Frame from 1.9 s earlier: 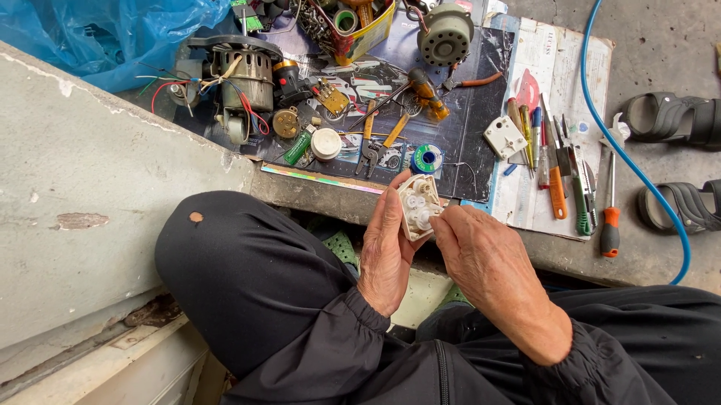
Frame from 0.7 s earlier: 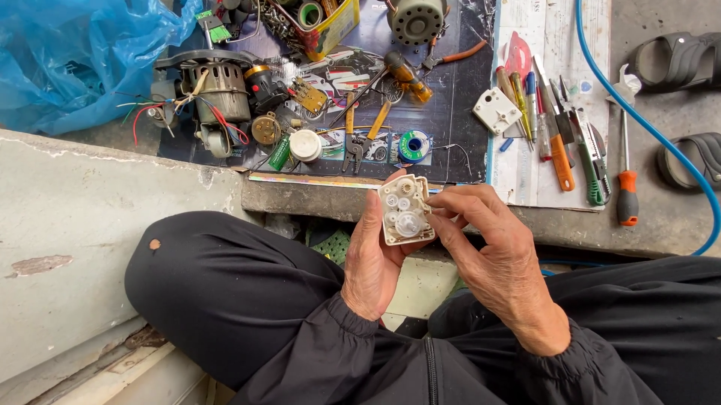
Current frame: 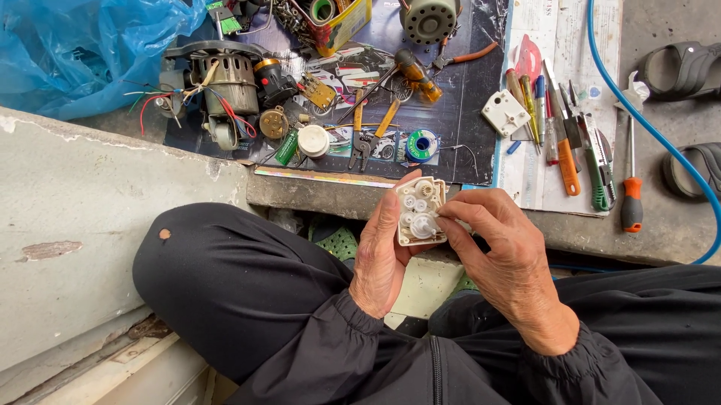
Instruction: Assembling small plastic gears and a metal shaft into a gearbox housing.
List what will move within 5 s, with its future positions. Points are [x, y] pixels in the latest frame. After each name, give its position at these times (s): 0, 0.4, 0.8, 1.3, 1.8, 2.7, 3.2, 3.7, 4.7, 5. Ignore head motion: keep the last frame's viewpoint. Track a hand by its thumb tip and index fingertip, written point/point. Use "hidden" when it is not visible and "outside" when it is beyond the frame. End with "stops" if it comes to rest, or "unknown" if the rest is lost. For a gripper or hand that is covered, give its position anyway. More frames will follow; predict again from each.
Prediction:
white gear with metal shaft: [424, 225] [424, 226] [425, 226] [424, 227] [422, 226] [424, 225] [430, 224] [431, 224] [452, 207] [459, 202]
left hand: [389, 198]/[419, 173] [392, 200]/[420, 175] [392, 199]/[423, 176] [391, 197]/[422, 178] [390, 196]/[432, 200] [397, 198]/[427, 200] [400, 203]/[425, 188] [402, 202]/[423, 182] [399, 200]/[416, 178] [400, 202]/[415, 179]
right hand: [443, 228]/[443, 209] [443, 229]/[444, 207] [446, 229]/[444, 212] [451, 230]/[445, 214] [447, 230]/[442, 215] [446, 230]/[445, 219] [451, 231]/[450, 215] [437, 237]/[443, 216] [479, 215]/[476, 197] [458, 218]/[455, 196]

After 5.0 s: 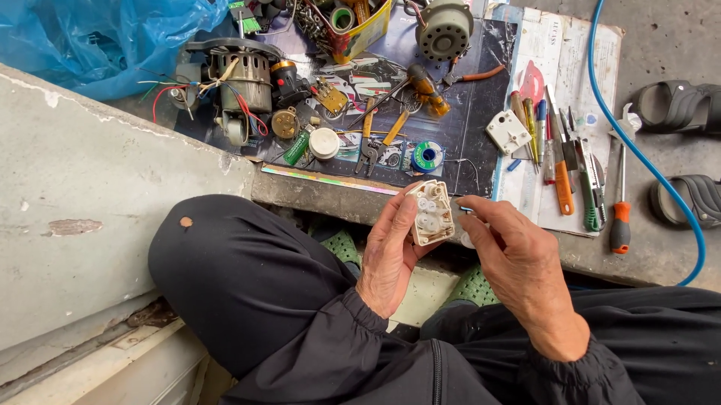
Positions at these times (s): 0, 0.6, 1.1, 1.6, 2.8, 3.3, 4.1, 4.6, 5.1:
cream plastic gearbox housing: [430, 213] [433, 213] [427, 205] [444, 202] [446, 205] stops
white gear with metal shaft: [465, 209] [461, 234] [474, 226] [488, 216] [456, 215] [452, 216] [450, 219] [460, 215] [484, 215]
left hand: [409, 206]/[423, 185] [410, 204]/[428, 187] [401, 191]/[429, 189] [416, 194]/[438, 178] [420, 198]/[438, 182] [419, 200]/[439, 182] [419, 200]/[437, 185] [421, 195]/[444, 190] [422, 198]/[443, 189]
right hand: [464, 225]/[462, 204] [458, 224]/[456, 209] [484, 164]/[481, 162] [525, 203]/[520, 190] [469, 211]/[479, 196] [480, 221]/[479, 200] [463, 224]/[470, 223] [482, 210]/[481, 205] [519, 202]/[508, 203]

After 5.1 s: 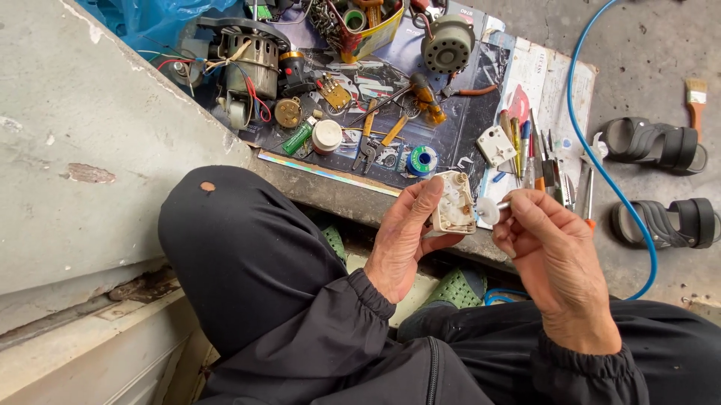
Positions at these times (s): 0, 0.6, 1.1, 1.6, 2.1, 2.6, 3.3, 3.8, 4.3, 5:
cream plastic gearbox housing: [452, 204] [449, 203] [450, 204] [448, 202] [451, 199] [450, 199] [450, 200] [450, 199] [445, 196] [431, 206]
white gear with metal shaft: [488, 210] [506, 215] [518, 212] [530, 210] [477, 206] [481, 207] [460, 210] [457, 210] [446, 207] [438, 217]
left hand: [433, 189]/[448, 185] [431, 185]/[439, 187] [433, 189]/[441, 182] [428, 189]/[437, 181] [428, 193]/[438, 177] [425, 191]/[445, 174] [431, 194]/[439, 175] [432, 193]/[439, 176] [417, 185]/[443, 174] [407, 204]/[421, 179]
right hand: [523, 199]/[512, 200] [520, 209]/[510, 205] [532, 205]/[525, 205] [533, 209]/[526, 211] [508, 205]/[504, 203] [512, 211]/[516, 207] [475, 214]/[484, 213] [471, 213]/[482, 211] [488, 222]/[488, 204] [440, 239]/[460, 212]

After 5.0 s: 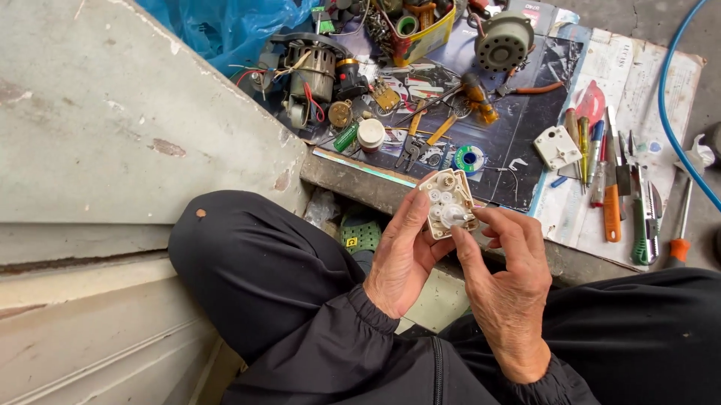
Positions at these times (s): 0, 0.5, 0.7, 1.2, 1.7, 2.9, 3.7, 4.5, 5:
cream plastic gearbox housing: [447, 204] [442, 203] [438, 201] [434, 200] [433, 200] [429, 197] [428, 198] [431, 204] [434, 206]
white gear with metal shaft: [453, 215] [446, 214] [443, 212] [438, 210] [436, 211] [432, 208] [430, 209] [431, 214] [433, 219]
left hand: [420, 201]/[440, 178] [412, 193]/[434, 170] [412, 195]/[431, 170] [408, 195]/[427, 170] [408, 194]/[426, 171] [404, 194]/[420, 169] [399, 194]/[417, 169] [404, 195]/[424, 177] [409, 198]/[427, 180]
right hand: [455, 237]/[475, 211] [444, 235]/[463, 211] [439, 230]/[456, 205] [439, 224]/[447, 208] [439, 227]/[448, 206] [444, 211]/[454, 224] [438, 216]/[446, 220] [441, 225]/[448, 229] [446, 231]/[449, 228]

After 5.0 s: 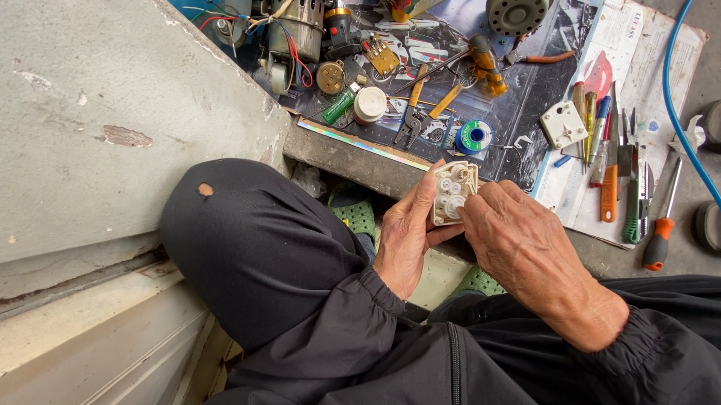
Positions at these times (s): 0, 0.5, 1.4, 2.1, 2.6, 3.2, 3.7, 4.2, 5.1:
cream plastic gearbox housing: [454, 192] [456, 196] [459, 201] [456, 197] [456, 197] [458, 196] [461, 199] [464, 205] [470, 214]
white gear with metal shaft: [455, 207] [456, 209] [458, 214] [456, 210] [456, 210] [460, 209] [462, 213] [464, 219] [470, 227]
left hand: [430, 183]/[445, 162] [434, 183]/[450, 167] [438, 184]/[455, 175] [432, 181]/[453, 169] [433, 183]/[452, 167] [429, 184]/[464, 182] [433, 190]/[468, 193] [438, 194]/[469, 195] [450, 198]/[477, 206]
right hand: [468, 221]/[473, 218] [472, 222]/[480, 225] [478, 230]/[482, 228] [467, 228]/[473, 223] [462, 226]/[479, 231] [476, 219]/[486, 224] [484, 233]/[489, 233] [492, 243]/[488, 234] [502, 252]/[493, 238]

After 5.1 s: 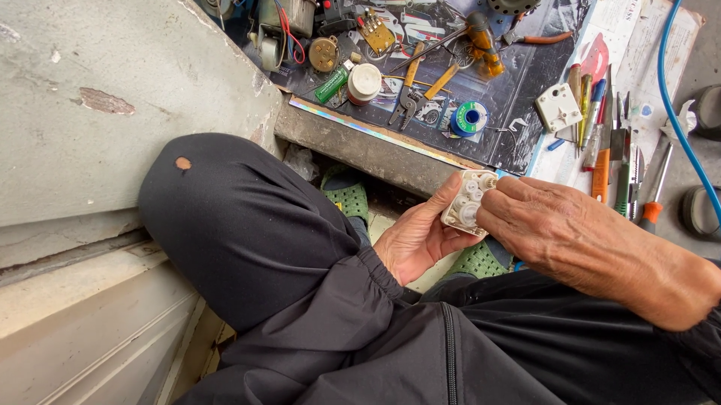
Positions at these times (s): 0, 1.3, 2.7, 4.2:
cream plastic gearbox housing: [470, 201] [475, 198] [477, 205] [485, 193]
white gear with metal shaft: [471, 214] [478, 212] [480, 217] [489, 206]
left hand: [451, 184]/[477, 193] [446, 181]/[480, 181] [454, 187]/[482, 193] [456, 177]/[485, 178]
right hand: [502, 239]/[494, 226] [488, 234]/[496, 211] [499, 237]/[494, 216] [481, 224]/[503, 198]

